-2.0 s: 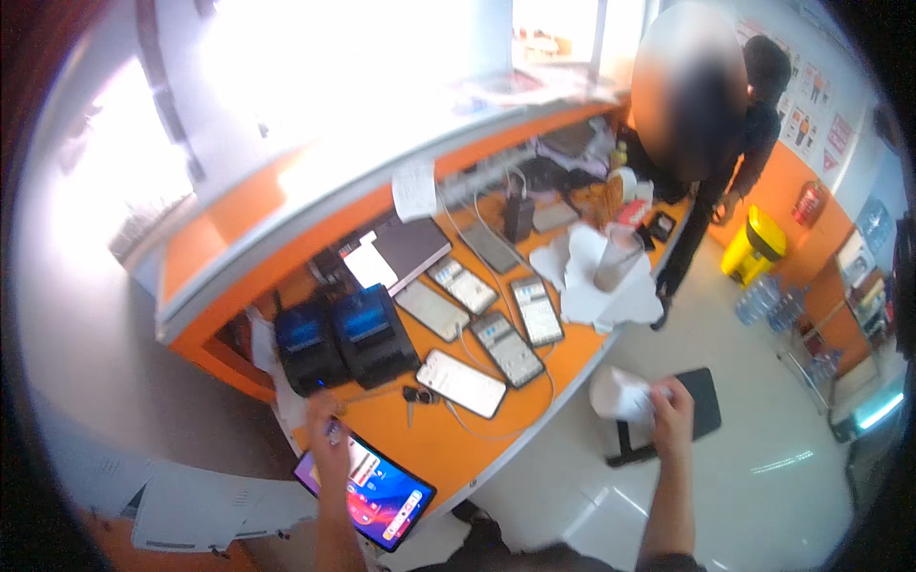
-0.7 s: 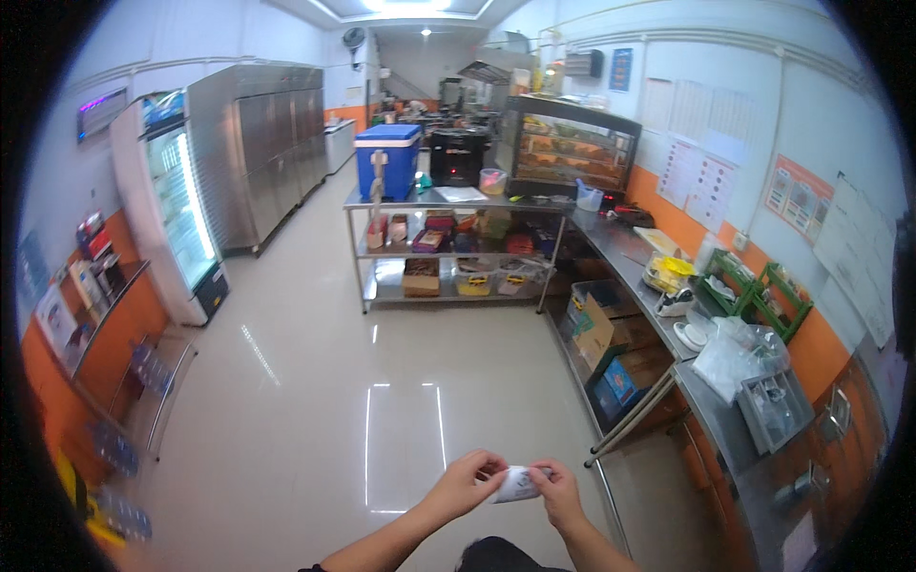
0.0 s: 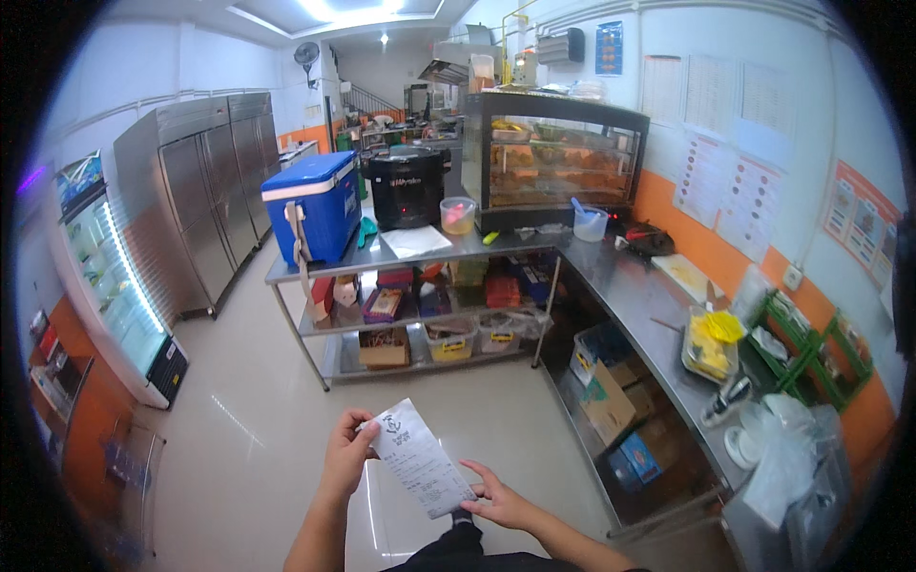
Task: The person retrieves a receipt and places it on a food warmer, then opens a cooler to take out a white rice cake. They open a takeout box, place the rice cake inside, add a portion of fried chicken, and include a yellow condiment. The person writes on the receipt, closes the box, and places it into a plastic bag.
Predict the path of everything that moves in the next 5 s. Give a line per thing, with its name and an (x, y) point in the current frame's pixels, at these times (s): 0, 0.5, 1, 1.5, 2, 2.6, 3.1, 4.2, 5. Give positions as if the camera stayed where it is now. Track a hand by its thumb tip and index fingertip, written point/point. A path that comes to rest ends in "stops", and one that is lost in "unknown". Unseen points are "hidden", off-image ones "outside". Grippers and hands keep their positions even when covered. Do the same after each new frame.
white printed paper receipt: (421, 458) (535, 288) (531, 164) (521, 113) (523, 105) (517, 101) (522, 97) stops
left hand: (374, 424)/(372, 422) (516, 253)/(518, 249) (520, 144)/(520, 134) (513, 97)/(518, 88) (517, 93)/(517, 86) (516, 88)/(510, 85) (522, 88)/(518, 82) (518, 84)/(517, 80) (492, 248)/(490, 246)
right hand: (465, 504)/(464, 463) (553, 330)/(548, 322) (546, 198)/(540, 193) (523, 145)/(518, 142) (535, 160)/(531, 156) (574, 225)/(570, 223) (557, 224)/(552, 224) (553, 241)/(547, 243) (553, 255)/(547, 257)

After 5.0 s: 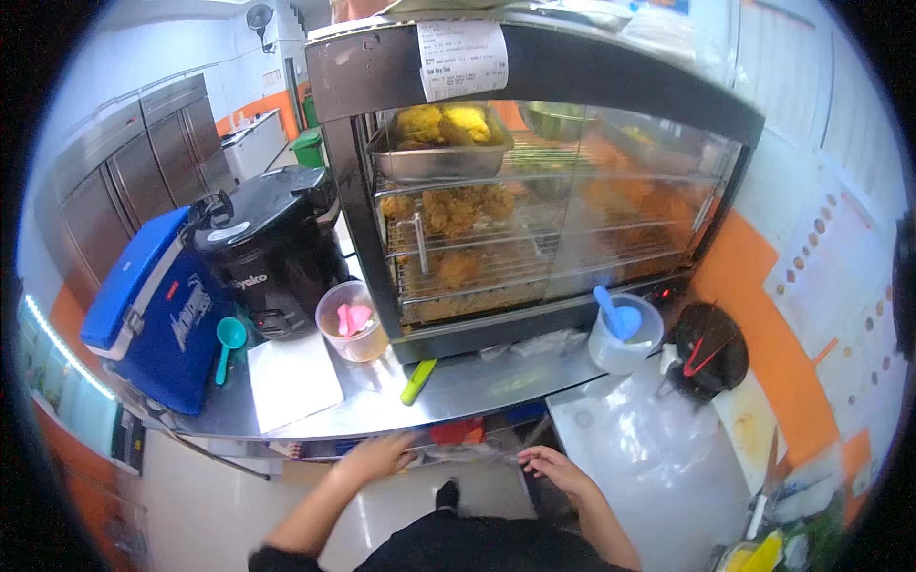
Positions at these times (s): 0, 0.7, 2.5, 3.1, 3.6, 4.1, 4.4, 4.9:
white paper tissue: hidden hidden (421, 320) (468, 316) (358, 361) (372, 374) (389, 380) (421, 360)
white paper tissue: hidden hidden hidden hidden hidden (662, 45) (708, 48) (428, 388)
left hand: (409, 459)/(410, 440) (396, 441)/(399, 437) (377, 358)/(408, 333) (459, 328)/(474, 328) (338, 349)/(343, 334) (350, 359)/(377, 359) (368, 369)/(391, 362) (412, 369)/(435, 358)
right hand: (531, 461)/(520, 455) (709, 71)/(714, 46) (505, 314)/(487, 282) (472, 362)/(430, 332) (730, 78)/(721, 54) (678, 59)/(680, 53) (719, 73)/(726, 70) (443, 413)/(422, 380)

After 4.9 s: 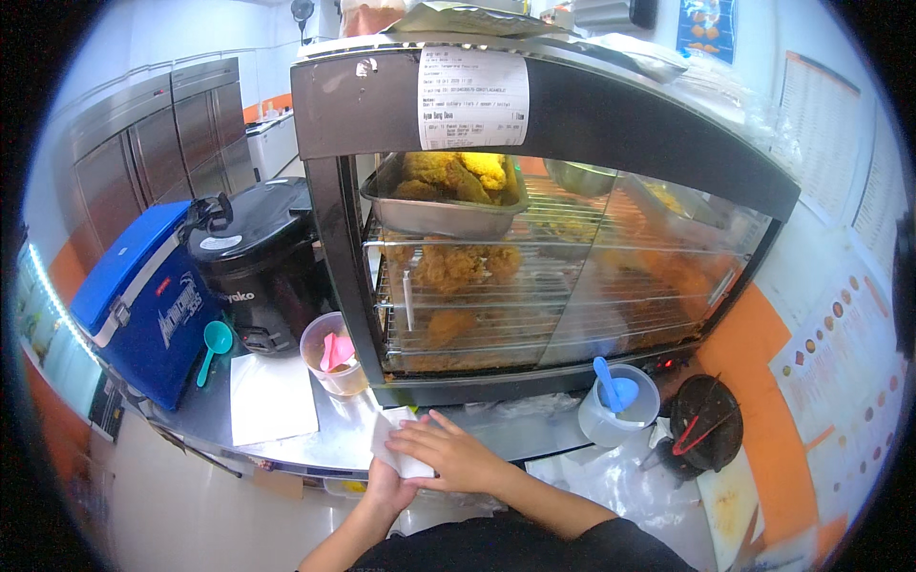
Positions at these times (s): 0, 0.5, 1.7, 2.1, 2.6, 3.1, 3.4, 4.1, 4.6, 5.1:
white paper tissue: (398, 419) (394, 457) (490, 481) (427, 435) hidden hidden hidden hidden hidden hidden
white paper tissue: (401, 449) (393, 430) (483, 440) (476, 449) (480, 442) (368, 477) (359, 511) (459, 431) (449, 422) (449, 422)
left hand: (387, 427)/(414, 418) (365, 428)/(397, 418) (491, 467)/(483, 415) (481, 460)/(497, 435) (476, 450)/(485, 413) (471, 449)/(485, 430) (485, 421)/(488, 415) (386, 560)/(393, 562) outside outside
right hand: (413, 477)/(395, 443) (428, 453)/(419, 439) (454, 421)/(424, 414) (465, 434)/(439, 429) (482, 418)/(461, 418) (371, 480)/(380, 482) (355, 534)/(335, 517) (481, 442)/(478, 424) (450, 468)/(436, 457) (395, 496)/(385, 487)

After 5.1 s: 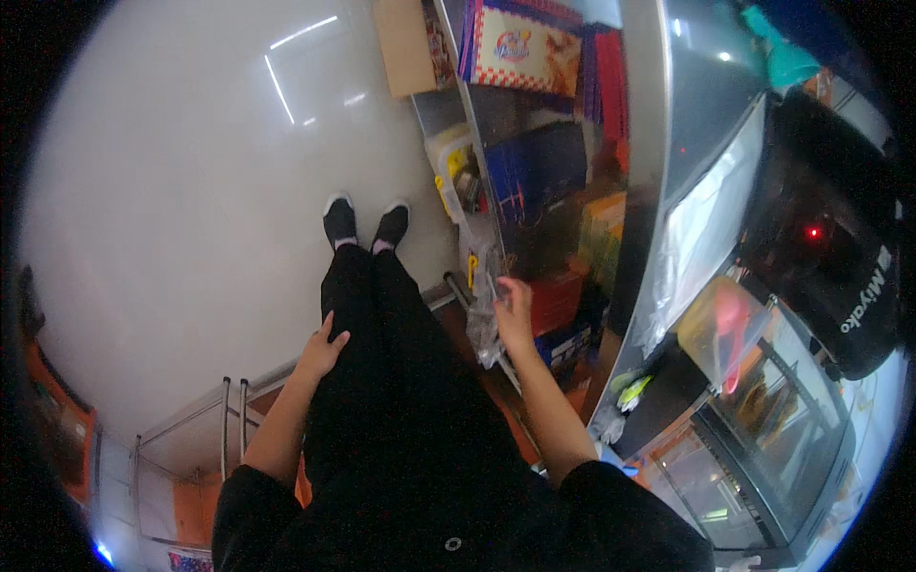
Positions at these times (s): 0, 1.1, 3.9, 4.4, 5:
red and green takeout box: (551, 303) (526, 426) hidden (468, 520) (468, 520)
white wrapped rice cake: hidden hidden hidden outside (426, 548)
left hand: (345, 332)/(328, 311) (281, 233)/(284, 221) unknown
right hand: (497, 303)/(505, 281) (486, 470)/(534, 442) unknown

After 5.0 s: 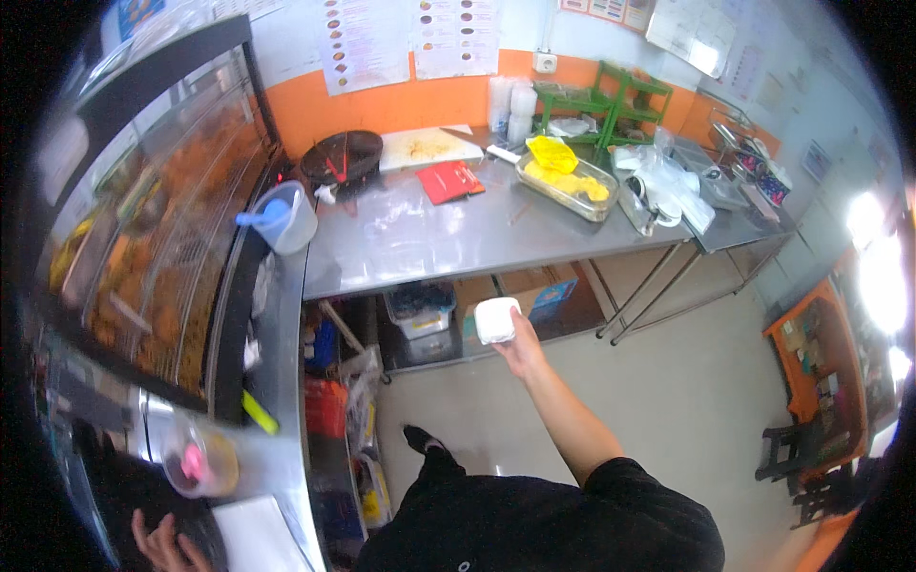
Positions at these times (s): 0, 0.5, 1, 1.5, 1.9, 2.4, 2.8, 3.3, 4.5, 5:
red and green takeout box: (451, 182) (451, 182) (427, 183) (389, 188) (357, 208) (359, 209) (366, 215) (379, 234) (373, 254) (417, 213)
white wrapped rice cake: (497, 320) (457, 218) (457, 218) (457, 218) (457, 218) (457, 218) (457, 218) (457, 218) (462, 235) (419, 230)
left hand: (175, 527)/(158, 509) (310, 310)/(316, 300) (349, 278)/(350, 269) (374, 260)/(334, 248) (356, 241)/(304, 242) (375, 248)/(315, 232) (381, 236)/(318, 232) (384, 245)/(341, 202) (359, 274)/(338, 266) (417, 248)/(396, 242)
right hand: (514, 307)/(502, 308) (472, 236)/(480, 223) (432, 207)/(448, 189) (414, 223)/(395, 210) (391, 229)/(374, 222) (394, 227)/(377, 191) (390, 242)/(384, 191) (405, 237)/(385, 205) (445, 245)/(448, 234) (421, 245)/(423, 228)

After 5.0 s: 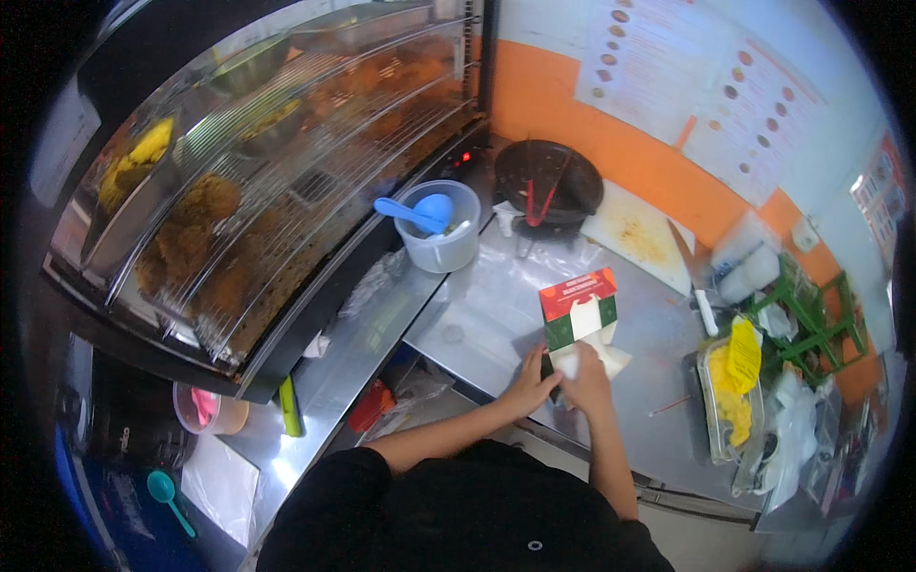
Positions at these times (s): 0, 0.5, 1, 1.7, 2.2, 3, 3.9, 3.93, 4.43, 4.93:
white wrapped rice cake: (568, 363) (591, 372) stops
clear plastic glove: (372, 286) (372, 284) (494, 390) (531, 385) (517, 400) (512, 313) (528, 330) (530, 329) (248, 331) (238, 285)
left hand: (553, 370)/(540, 342) (356, 309)/(352, 304) (474, 350)/(465, 329) (499, 349)/(496, 352) (529, 370)/(526, 365) (456, 304)/(521, 296) (528, 304)/(547, 288) (524, 300)/(542, 282) (235, 292)/(197, 303) (238, 235)/(183, 264)
right hand: (560, 368)/(576, 347) (612, 359)/(615, 345) (505, 369)/(508, 360) (580, 356)/(560, 355) (562, 353)/(551, 355) (552, 344)/(558, 332) (508, 383)/(507, 379) (510, 383)/(511, 379) (561, 412)/(562, 412) (604, 377)/(601, 382)

